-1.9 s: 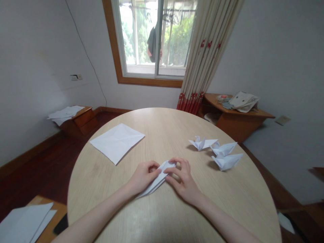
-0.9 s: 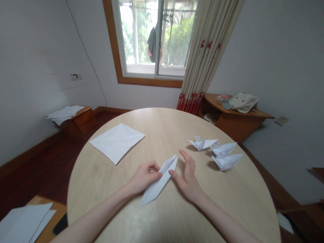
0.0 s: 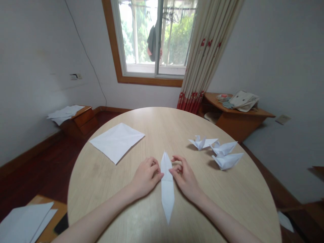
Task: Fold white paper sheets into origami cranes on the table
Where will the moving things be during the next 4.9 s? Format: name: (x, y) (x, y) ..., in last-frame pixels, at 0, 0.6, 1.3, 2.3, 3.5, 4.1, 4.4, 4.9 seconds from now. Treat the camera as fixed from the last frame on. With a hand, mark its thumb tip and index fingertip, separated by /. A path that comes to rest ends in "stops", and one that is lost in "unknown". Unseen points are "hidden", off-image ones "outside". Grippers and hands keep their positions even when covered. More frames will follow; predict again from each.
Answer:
white paper folded into a crane: (167, 183) (166, 181) (167, 181) (166, 171) (164, 171) (163, 171) (164, 170) (165, 167)
left hand: (162, 174)/(160, 176) (160, 172)/(160, 172) (159, 179)/(165, 176) (164, 179)/(165, 174) (162, 176)/(163, 176) (162, 182)/(163, 183) (162, 181)/(163, 182) (162, 178)/(165, 175)
right hand: (172, 169)/(173, 158) (170, 172)/(167, 168) (172, 175)/(164, 176) (170, 177)/(168, 175) (169, 173)/(162, 166) (169, 173)/(163, 165) (169, 170)/(168, 172) (169, 167)/(171, 176)

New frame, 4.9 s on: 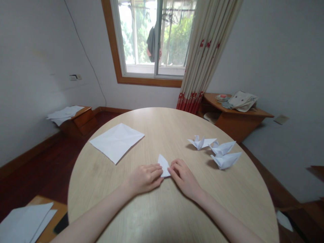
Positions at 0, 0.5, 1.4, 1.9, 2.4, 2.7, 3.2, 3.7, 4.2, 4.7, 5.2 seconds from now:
white paper folded into a crane: (164, 167) (166, 162) (168, 161) (167, 162) (168, 162) (167, 161) (167, 160) (167, 162) (166, 166) stops
left hand: (162, 178)/(165, 175) (161, 173)/(165, 167) (166, 175)/(166, 165) (168, 178)/(166, 165) (167, 176)/(166, 164) (166, 173)/(166, 164) (165, 171)/(165, 164) (165, 171)/(164, 165) (161, 167)/(162, 170) (161, 165)/(163, 168) (160, 166)/(158, 162)
right hand: (169, 167)/(171, 175) (171, 166)/(171, 171) (170, 170)/(170, 173) (168, 171)/(167, 173) (168, 170)/(166, 168) (170, 168)/(168, 167) (172, 167)/(176, 156) (171, 168)/(173, 156) (170, 171)/(170, 164) (169, 172)/(167, 169) (169, 173)/(166, 167)

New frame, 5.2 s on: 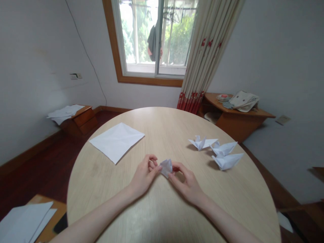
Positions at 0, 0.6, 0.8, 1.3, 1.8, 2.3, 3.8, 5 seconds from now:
white paper folded into a crane: (167, 168) (165, 166) (164, 168) (164, 170) (166, 175) (168, 173) (167, 167) (165, 160)
left hand: (160, 166)/(158, 163) (163, 167)/(166, 168) (162, 166)/(165, 168) (160, 165)/(164, 171) (166, 171)/(165, 173) (165, 171)/(164, 175) (159, 160)/(155, 167) (151, 153)/(148, 162)
right hand: (170, 174)/(166, 167) (169, 174)/(164, 165) (167, 175)/(163, 168) (169, 173)/(163, 169) (170, 174)/(166, 177) (170, 170)/(170, 175) (175, 164)/(173, 167) (182, 157)/(183, 163)

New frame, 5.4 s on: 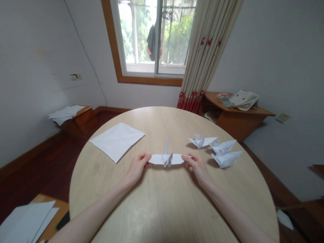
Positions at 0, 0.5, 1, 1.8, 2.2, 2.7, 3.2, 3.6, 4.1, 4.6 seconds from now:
white paper folded into a crane: (167, 159) (168, 163) (168, 168) (168, 172) (170, 175) (167, 171) (165, 170) (163, 171) (164, 170) (165, 168)
left hand: (153, 154)/(149, 163) (158, 160)/(157, 167) (160, 163)/(158, 169) (157, 159)/(156, 162) (157, 159)/(157, 159) (156, 161)/(158, 161) (162, 170)/(159, 166) (161, 164)/(155, 165) (158, 162)/(155, 162) (157, 161)/(159, 166)
right hand: (182, 156)/(183, 161) (181, 156)/(181, 157) (177, 163)/(173, 155) (177, 163)/(174, 167) (178, 166)/(174, 170) (178, 165)/(175, 171) (174, 170)/(171, 174) (172, 172)/(170, 177) (173, 171)/(170, 175) (174, 169)/(171, 172)

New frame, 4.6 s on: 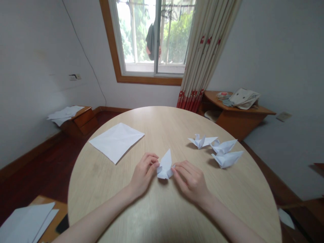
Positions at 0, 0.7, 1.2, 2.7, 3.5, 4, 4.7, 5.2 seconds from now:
white paper folded into a crane: (165, 169) (165, 170) (168, 178) (170, 166) (194, 147) (200, 151) (201, 153) (201, 153)
left hand: (157, 162)/(159, 167) (159, 165)/(160, 169) (164, 170)/(164, 177) (159, 175)/(159, 157) (175, 145)/(172, 151) (184, 149)/(182, 154) (188, 149)/(186, 152) (188, 147)/(188, 149)
right hand: (174, 170)/(171, 173) (174, 171)/(171, 173) (181, 162)/(178, 160) (187, 155)/(188, 154) (217, 136)/(216, 134) (218, 143)/(217, 143) (215, 145)/(216, 146) (215, 144)/(213, 144)

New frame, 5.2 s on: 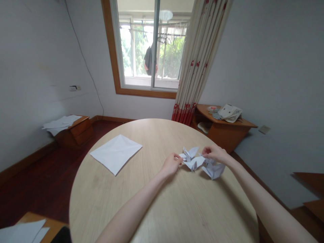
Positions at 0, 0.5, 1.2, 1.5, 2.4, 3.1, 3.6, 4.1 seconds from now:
white paper folded into a crane: (193, 164) (194, 164) (184, 170) stops
white origami crane: (189, 154) (189, 155) (188, 155) (188, 155) (193, 151) (194, 151) stops
left hand: (182, 158)/(181, 160) (178, 156)/(180, 160) (174, 159)/(173, 160) (176, 159)/(174, 157) unknown
right hand: (204, 156)/(203, 156) (204, 155)/(204, 156) (191, 143)/(197, 148) (192, 147)/(195, 149) (203, 146)/(204, 145) (204, 149)/(204, 148) (203, 147)/(205, 149) (191, 145)/(195, 148)

